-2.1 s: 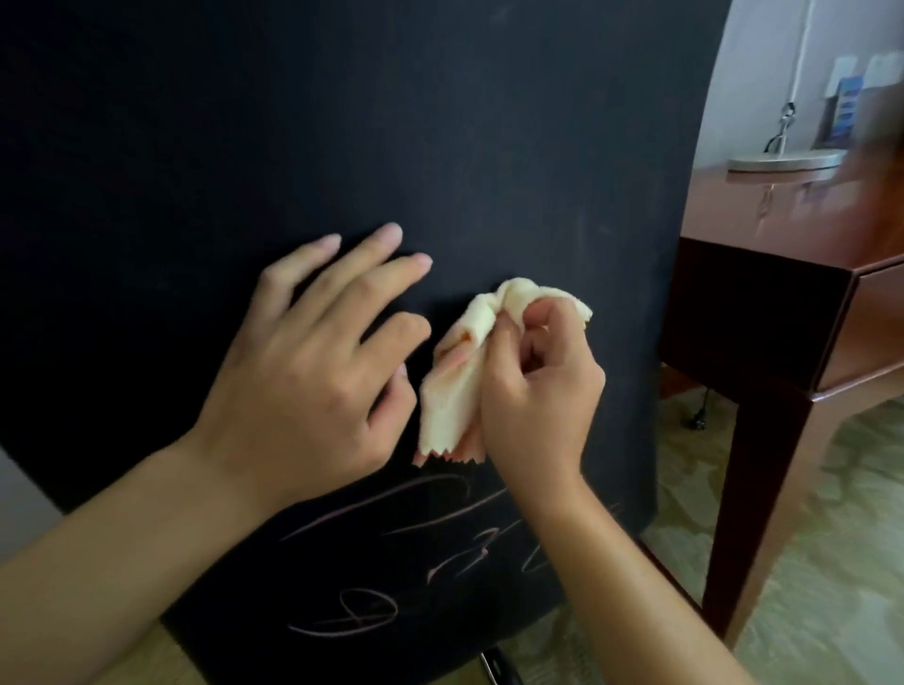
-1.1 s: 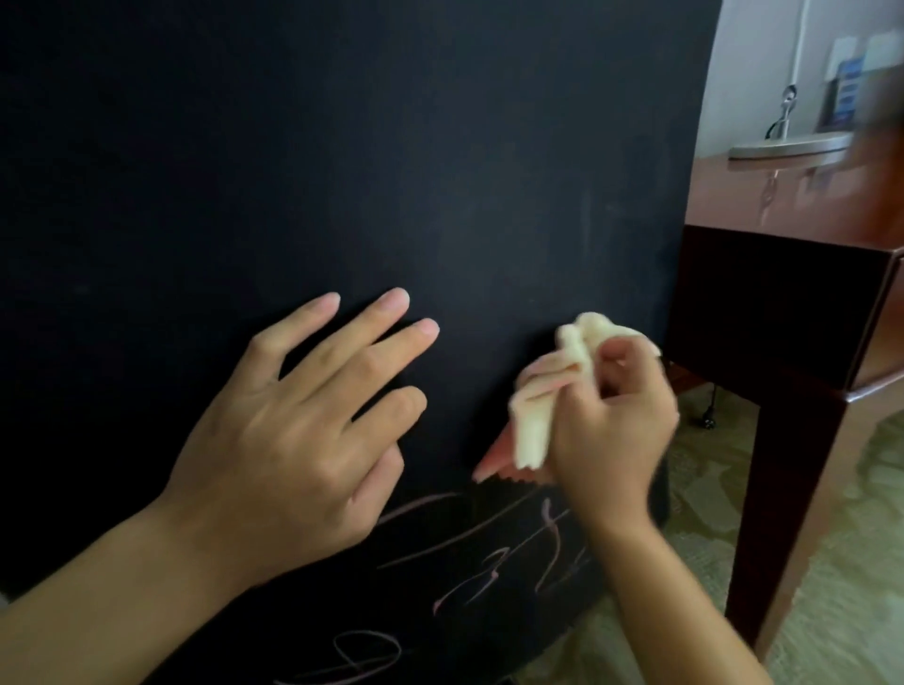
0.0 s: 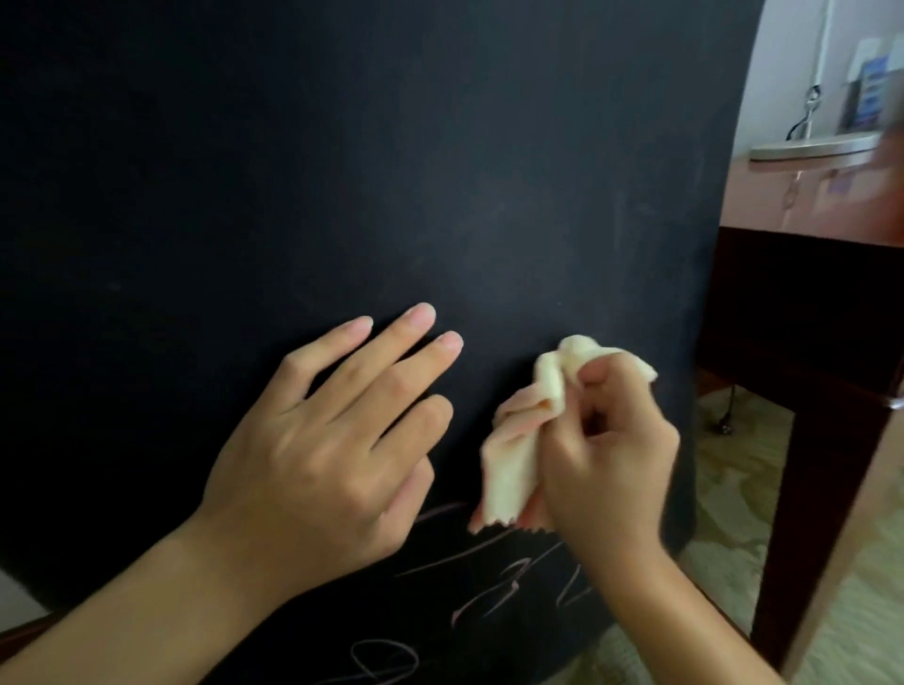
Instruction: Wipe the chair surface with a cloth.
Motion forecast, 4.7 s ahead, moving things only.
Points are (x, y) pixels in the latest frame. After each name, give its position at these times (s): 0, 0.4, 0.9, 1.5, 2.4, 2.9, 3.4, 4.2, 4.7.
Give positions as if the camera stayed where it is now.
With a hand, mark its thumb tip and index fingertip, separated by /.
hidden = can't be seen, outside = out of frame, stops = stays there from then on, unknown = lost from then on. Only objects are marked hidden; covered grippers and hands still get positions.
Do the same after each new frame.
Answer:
pale yellow cloth: (540, 417) (591, 403) (531, 427) (583, 398) (528, 317) (373, 336) (347, 479) (194, 232) outside
left hand: (411, 424)/(432, 410) (406, 419)/(427, 403) (401, 416)/(424, 403) (410, 420)/(432, 406) (377, 442)/(414, 426) (152, 493)/(179, 479) (161, 489)/(186, 484) outside outside
right hand: (562, 382)/(572, 403) (591, 367)/(603, 386) (553, 388)/(562, 414) (615, 362)/(621, 384) (553, 257)/(556, 278) (343, 333)/(363, 357) (312, 468)/(330, 482) (158, 178)/(173, 224) outside

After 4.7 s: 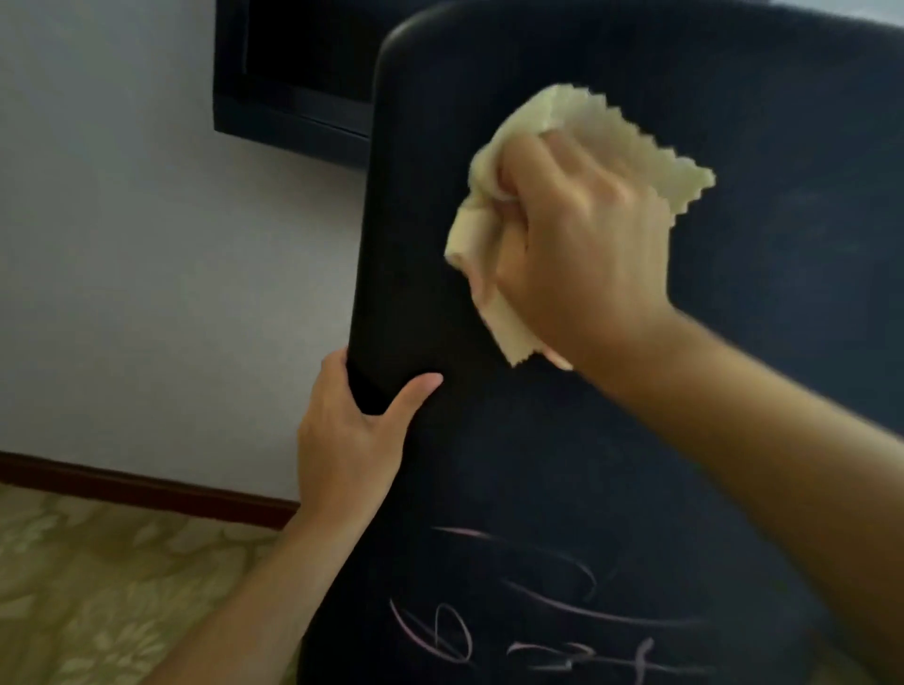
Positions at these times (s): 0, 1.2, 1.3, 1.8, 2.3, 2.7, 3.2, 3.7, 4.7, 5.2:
pale yellow cloth: (551, 205) (467, 518) (414, 659) (441, 660) (483, 611) (541, 549) (545, 584) (568, 597) (542, 572) (585, 561)
left hand: (435, 372)/(378, 347) (390, 548)/(361, 518) (391, 553)/(362, 525) (415, 574)/(382, 553) (430, 591)/(393, 561) (428, 594)/(392, 559) (412, 570)/(379, 551) (434, 601)/(396, 550) (433, 608)/(408, 558) (430, 606)/(402, 552)
right hand: (521, 180)/(511, 183) (458, 496)/(442, 513) (416, 646)/(399, 648) (445, 627)/(438, 657) (494, 589)/(478, 613) (547, 520)/(533, 537) (557, 561)/(552, 575) (577, 573)/(570, 581) (557, 548)/(552, 558) (598, 545)/(597, 563)

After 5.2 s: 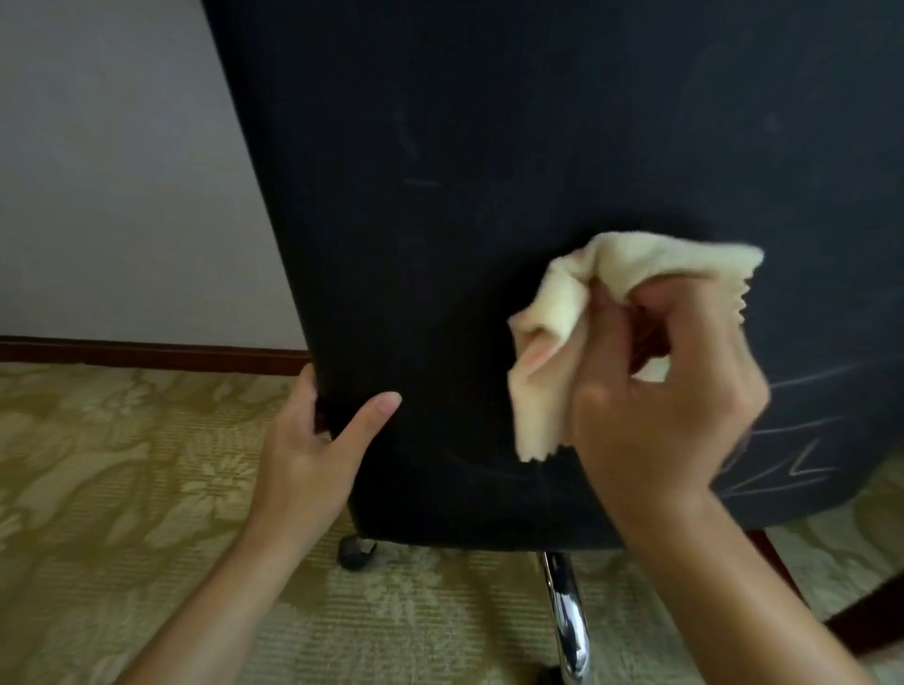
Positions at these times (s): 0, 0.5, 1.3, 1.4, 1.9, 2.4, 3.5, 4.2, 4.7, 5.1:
pale yellow cloth: (600, 318) (611, 341) (406, 443) (408, 440) (504, 432) (557, 432) (520, 453) (593, 395) (565, 460) (556, 502)
left hand: (391, 393)/(364, 345) (373, 385)/(356, 353) (356, 376)/(339, 356) (354, 371)/(337, 355) (382, 386)/(341, 335) (471, 402)/(468, 398) (442, 384)/(437, 395) (442, 382)/(434, 391) (485, 399)/(481, 408) (493, 406)/(490, 415)
right hand: (621, 296)/(615, 314) (627, 309)/(628, 321) (419, 412)/(414, 434) (412, 406)/(411, 427) (523, 401)/(517, 413) (575, 402)/(566, 417) (525, 425)/(516, 438) (622, 362)/(621, 386) (585, 430)/(583, 449) (553, 475)/(555, 491)

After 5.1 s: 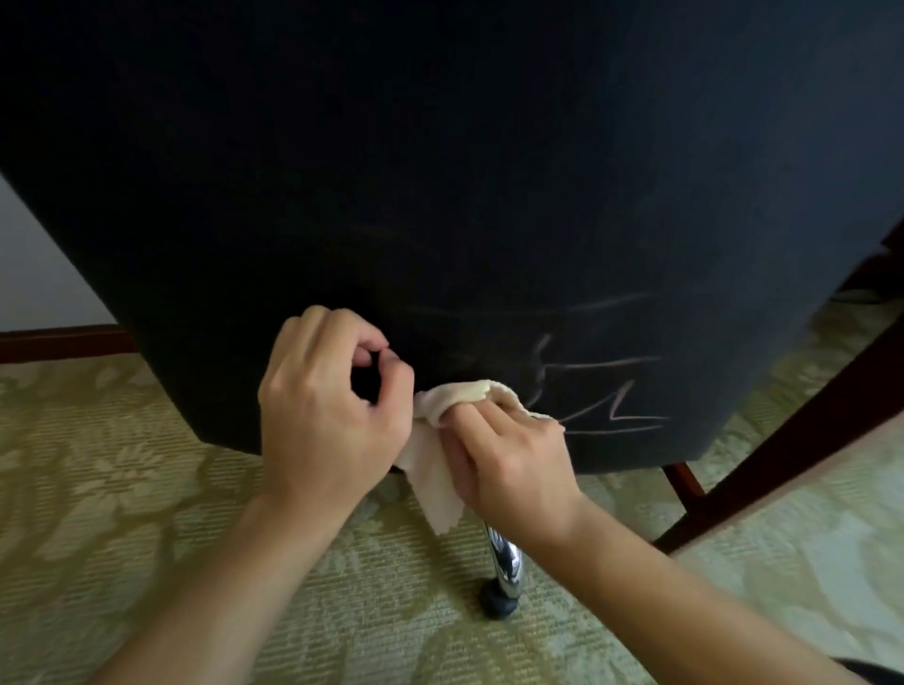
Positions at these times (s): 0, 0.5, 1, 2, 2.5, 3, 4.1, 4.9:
pale yellow cloth: (459, 435) (498, 422) (543, 368) (638, 360) (573, 418) (580, 453) (565, 443) (601, 424)
left hand: (376, 347)/(374, 357) (434, 360)/(431, 368) (440, 353)/(434, 361) (498, 377)/(494, 387) (506, 373)/(501, 380) (522, 374)/(517, 383) (534, 382)/(528, 394) (543, 381)/(537, 397)
right hand: (454, 409)/(458, 425) (489, 391)/(490, 403) (555, 336)/(558, 364) (659, 326)/(670, 349) (584, 393)/(587, 409) (589, 431)/(591, 440) (563, 435)/(567, 443) (603, 411)/(608, 416)

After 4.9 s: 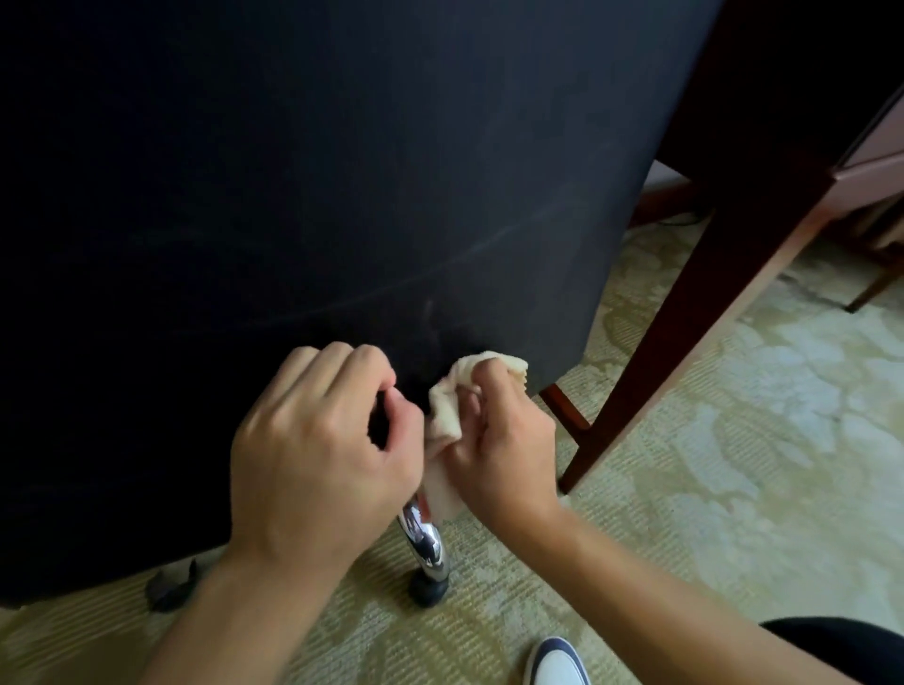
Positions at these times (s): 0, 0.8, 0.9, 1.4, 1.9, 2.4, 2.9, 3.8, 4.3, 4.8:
pale yellow cloth: (463, 407) (423, 393) (439, 379) (415, 358) (546, 258) (508, 282) (366, 362) (240, 477) (206, 447) (188, 472)
left hand: (378, 384)/(375, 403) (346, 408)/(355, 424) (337, 401)/(347, 422) (110, 453)/(125, 441) (109, 456)/(119, 452) (85, 449)/(106, 447) (90, 460)/(116, 454) (84, 463)/(108, 473) outside (12, 516)/outside
right hand: (464, 391)/(467, 398) (389, 395)/(392, 403) (415, 370)/(438, 369) (383, 342)/(402, 353) (546, 231)/(558, 234) (502, 247)/(521, 259) (370, 319)/(379, 350) (224, 482)/(209, 481) (202, 405)/(208, 440) (180, 438)/(179, 479)

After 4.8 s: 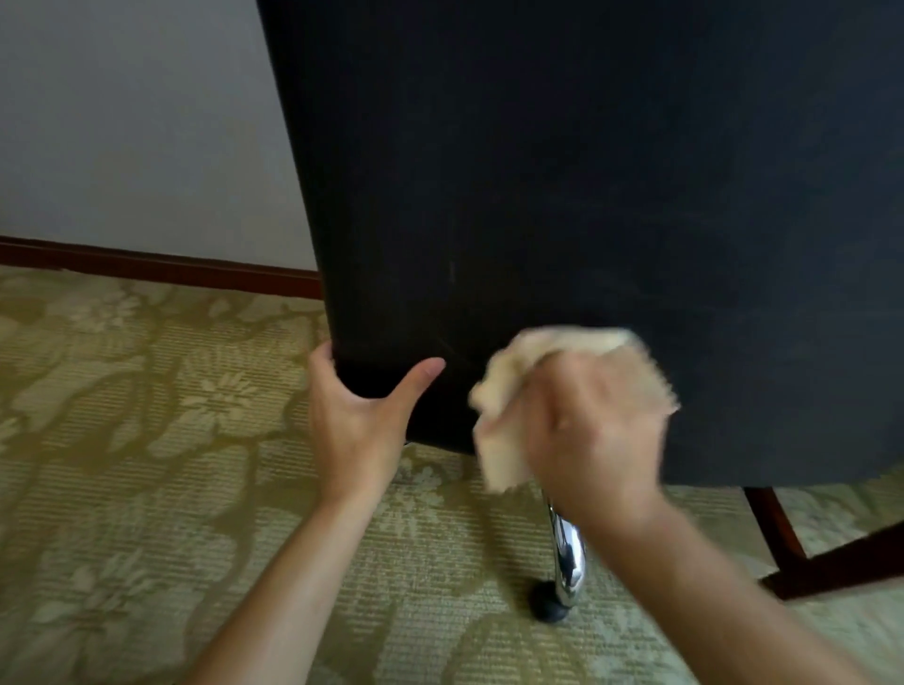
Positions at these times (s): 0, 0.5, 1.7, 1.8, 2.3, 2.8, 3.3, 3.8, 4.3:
pale yellow cloth: (551, 388) (534, 369) (486, 423) (486, 422) (617, 406) (677, 422) (726, 437) (836, 446) (777, 385)
left hand: (439, 363)/(358, 329) (443, 366)/(362, 336) (467, 386)/(391, 364) (461, 379)/(387, 362) (464, 382)/(375, 360) (561, 395)/(566, 370) (698, 424)/(704, 425) (695, 410)/(701, 419) (670, 417)/(684, 439)
right hand: (559, 362)/(539, 391) (546, 325)/(530, 363) (476, 393)/(483, 423) (465, 397)/(481, 422) (640, 375)/(633, 398) (685, 400)/(707, 418) (755, 430)/(758, 432) (872, 431)/(865, 429) (768, 370)/(789, 404)

